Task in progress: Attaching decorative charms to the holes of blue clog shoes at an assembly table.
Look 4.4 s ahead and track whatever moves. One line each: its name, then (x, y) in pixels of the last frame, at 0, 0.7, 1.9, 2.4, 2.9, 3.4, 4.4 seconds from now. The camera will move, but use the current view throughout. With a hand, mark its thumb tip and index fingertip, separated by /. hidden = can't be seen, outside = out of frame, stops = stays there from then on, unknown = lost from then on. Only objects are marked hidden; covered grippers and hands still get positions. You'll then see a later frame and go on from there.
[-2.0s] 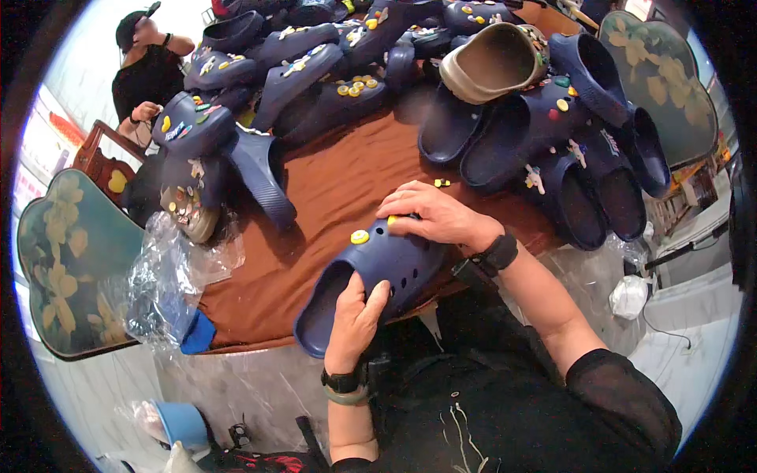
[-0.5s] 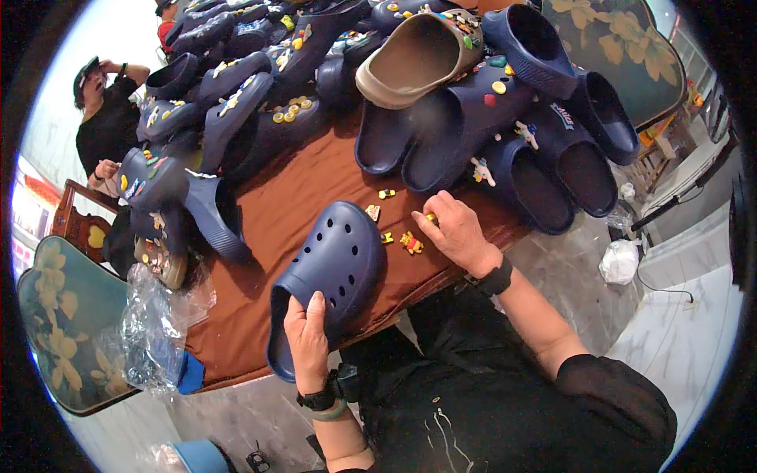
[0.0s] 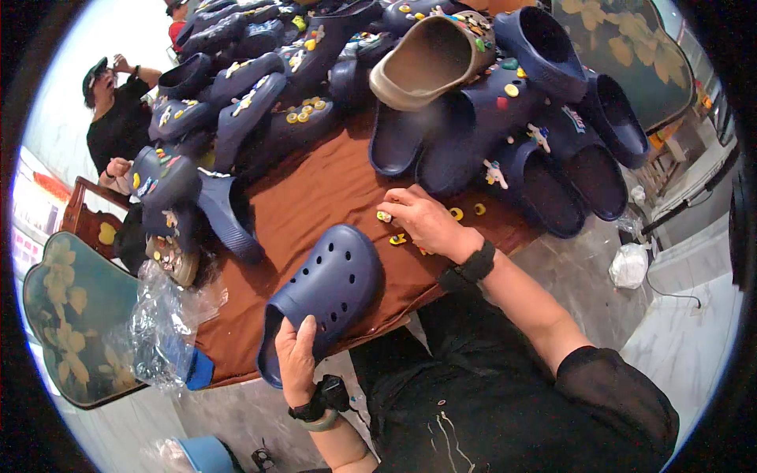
navy clog with yellow cartoon charms: (319, 298) (328, 297) (334, 290) stops
white and yellow cartoon charm: (384, 216) (346, 246) (377, 239) (373, 248) (369, 249) (363, 240) (370, 238)
left hand: (309, 317)/(308, 297) (344, 304)/(348, 288) (341, 307)/(348, 291) (340, 309)/(345, 300) (330, 310)/(333, 294) (329, 302)/(331, 287) (340, 306)/(343, 290)
right hand: (398, 220)/(387, 213) (359, 249)/(351, 242) (395, 244)/(385, 236) (395, 282)/(391, 263) (389, 283)/(385, 270) (378, 261)/(372, 241) (378, 240)/(378, 232)

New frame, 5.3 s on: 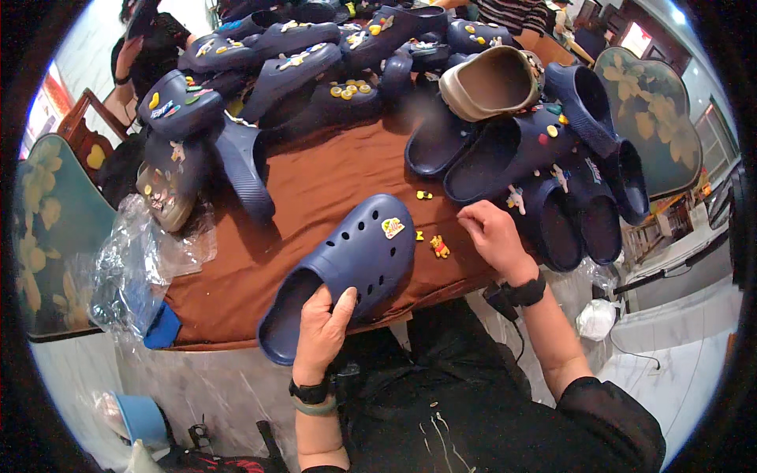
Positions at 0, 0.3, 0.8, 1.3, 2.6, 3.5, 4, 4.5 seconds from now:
round yellow charm: (472, 226) (472, 226) (472, 226) (472, 226) (464, 227) (359, 285) (356, 282) (363, 292)
white and yellow cartoon charm: (392, 227) (392, 230) (407, 243) hidden (390, 219) stops
yellow and red bear charm: (439, 246) (437, 245) (390, 233) (343, 245) (332, 228) (327, 230) stops
left hand: (352, 293)/(352, 280) (352, 301)/(352, 295) (369, 307)/(362, 297) (373, 304)/(371, 287) (338, 268)/(350, 279) (355, 283)/(356, 281) (360, 285)/(345, 278) (364, 294)/(354, 281)
right hand: (461, 223)/(462, 216) (439, 255)/(439, 237) (405, 241)/(400, 227) (364, 248)/(358, 237) (468, 233)/(467, 220) (360, 282)/(365, 276) (373, 298)/(368, 287) (414, 242)/(415, 230)

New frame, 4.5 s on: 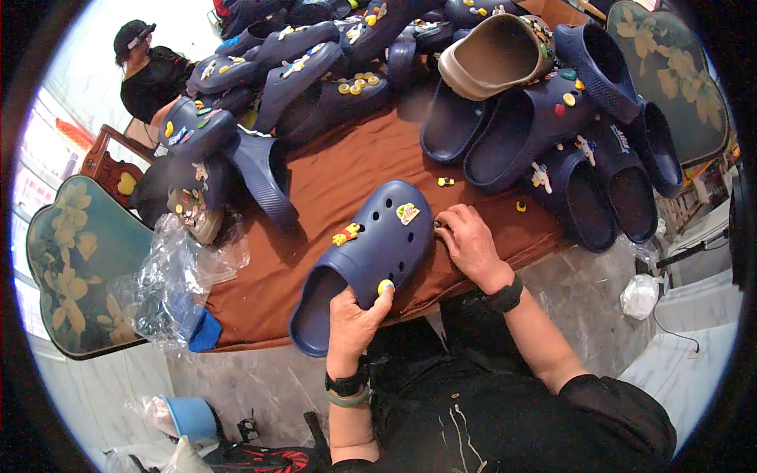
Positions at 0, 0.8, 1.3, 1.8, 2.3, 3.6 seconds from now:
round yellow charm: (386, 287) (382, 283) (376, 280) (375, 277) (378, 281) (364, 283)
small yellow figure charm: (438, 225) (400, 257) (400, 260) (397, 259) (397, 265) (397, 266)
small yellow oval charm: (520, 206) (520, 206) (520, 206) (520, 206) hidden (367, 217)
left hand: (389, 289)/(379, 276) (382, 284)/(333, 247) (383, 285)/(336, 245) (383, 282)/(338, 245) (373, 286)/(330, 248) (389, 282)/(345, 246)
right hand: (439, 231)/(440, 219) (403, 260)/(408, 256) (404, 271)/(407, 261) (399, 286)/(401, 260) (497, 234)/(493, 216) (387, 222)/(380, 213)

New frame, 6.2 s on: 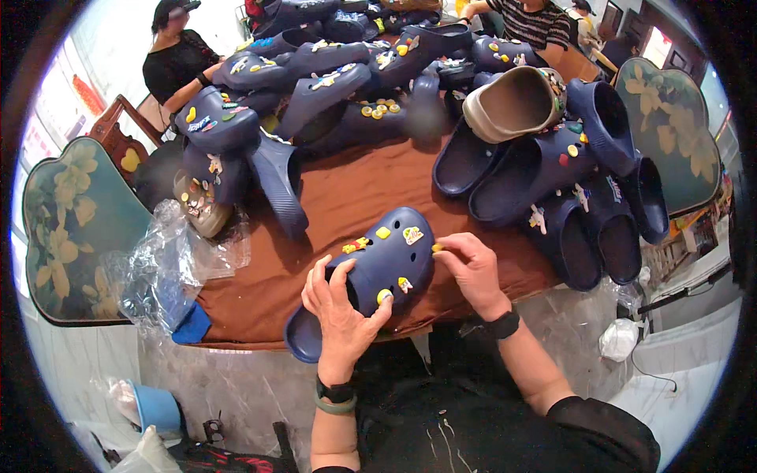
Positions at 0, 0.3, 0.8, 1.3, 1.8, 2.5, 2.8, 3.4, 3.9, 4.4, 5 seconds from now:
navy clog with yellow cartoon charms: (367, 276) (367, 275) (368, 275) (365, 273) (365, 280) (380, 282) (339, 255) (178, 273) stops
navy clog with ridged sole and white charm: (279, 183) (279, 183) (279, 183) (279, 183) (279, 183) (279, 183) (279, 183) (279, 183) (280, 174) (267, 193) (271, 182)
round yellow charm: (384, 297) (384, 296) (384, 296) (385, 294) (391, 292) (403, 278) (337, 263) (182, 253) stops
white and yellow cartoon charm: (412, 234) (412, 235) (412, 235) (412, 235) (416, 233) (404, 234) (342, 199) hidden hidden hidden hidden
yellow and red bear charm: (356, 245) (356, 245) (355, 245) (357, 244) (364, 241) (351, 249) (296, 235) hidden hidden hidden hidden
small yellow figure charm: (405, 284) (404, 284) (404, 284) (404, 283) (410, 280) (409, 259) (349, 234) hidden hidden hidden hidden
small yellow oval charm: (382, 233) (383, 233) (383, 233) (384, 231) (388, 229) (366, 229) (311, 205) hidden hidden hidden hidden
yellow and black bee charm: (436, 247) (419, 251) (414, 254) (412, 252) (417, 252) hidden hidden hidden hidden hidden hidden
right hand: (440, 255)/(441, 243) (427, 266)/(420, 251) (411, 287)/(409, 261) (411, 290)/(409, 267) (434, 277)/(425, 262) (438, 276)/(432, 267) (442, 278)/(436, 270) (441, 285)/(439, 280) (436, 290)/(435, 283) stops

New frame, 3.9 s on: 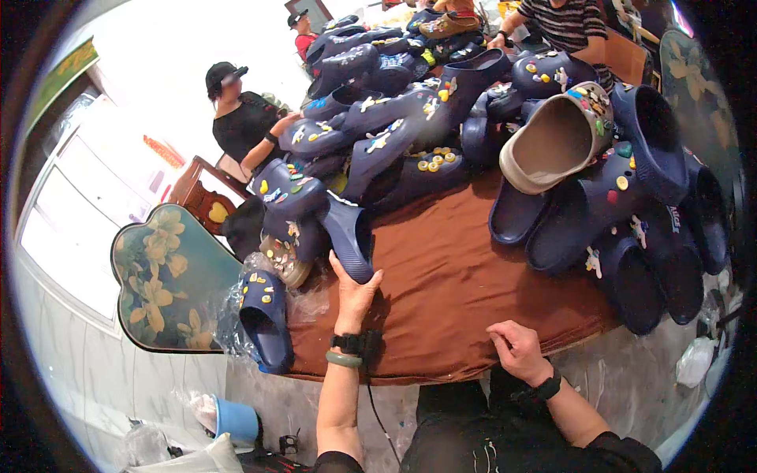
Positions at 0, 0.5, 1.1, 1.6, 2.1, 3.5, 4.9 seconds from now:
navy clog with lettering and heart charms: (287, 189) (287, 189) (287, 189) (287, 189) (287, 189) (322, 187) (420, 329)
navy clog with ridged sole and white charm: (349, 236) (340, 252) (344, 240) stops
small yellow charm: hidden hidden hidden hidden hidden (368, 197) (401, 300)
green spiky charm: hidden hidden hidden hidden hidden (359, 237) (427, 286)
pink charm: hidden hidden hidden hidden hidden (359, 258) (439, 274)
left hand: (379, 272)/(331, 249) (350, 299)/(320, 278) (371, 282)/(328, 266) (437, 332)/(402, 306) (428, 338)/(411, 316) (315, 258)/(318, 229) (371, 344)/(371, 322)
right hand: (494, 336)/(492, 330) (494, 337)/(491, 331) (493, 335)/(490, 330) (497, 330)/(495, 327) (512, 331)/(508, 327) (518, 339)/(515, 333) (506, 346)/(507, 334)

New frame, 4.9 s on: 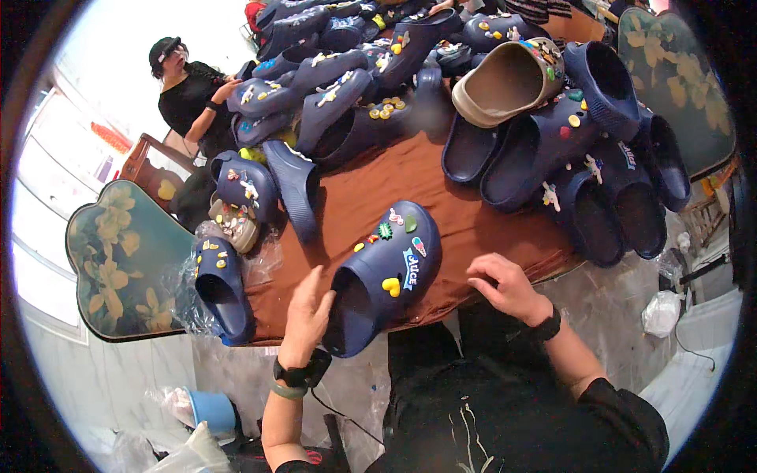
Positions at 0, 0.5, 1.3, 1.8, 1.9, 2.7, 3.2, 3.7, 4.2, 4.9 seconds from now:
navy clog with lettering and heart charms: (382, 274) (392, 278) (414, 283) (408, 285) (408, 284) (407, 286) (408, 282) (419, 278) (412, 282) (409, 277)
small yellow charm: (360, 247) (375, 250) (408, 245) (429, 241) (434, 240) (466, 228) hidden hidden hidden hidden
green spiky charm: (384, 231) (403, 237) hidden hidden hidden (451, 246) hidden hidden hidden hidden
pink charm: (396, 218) (415, 225) hidden hidden hidden hidden hidden (470, 239) (471, 238) hidden
left hand: (333, 296)/(330, 273) (390, 295)/(387, 293) (422, 288)/(410, 300) (423, 289)/(411, 302) (424, 288)/(412, 303) (423, 288)/(415, 296) (425, 288)/(410, 305) (421, 287)/(415, 295) (420, 285)/(415, 292) (404, 283)/(397, 299)
right hand: (472, 284)/(472, 272) (451, 236)/(442, 220) (413, 242)/(414, 244) (431, 255)/(424, 245) (434, 254)/(428, 243) (450, 246)/(452, 235) (456, 255)/(470, 250) (490, 212)/(498, 229) (454, 237)/(466, 236) (483, 218)/(504, 233)

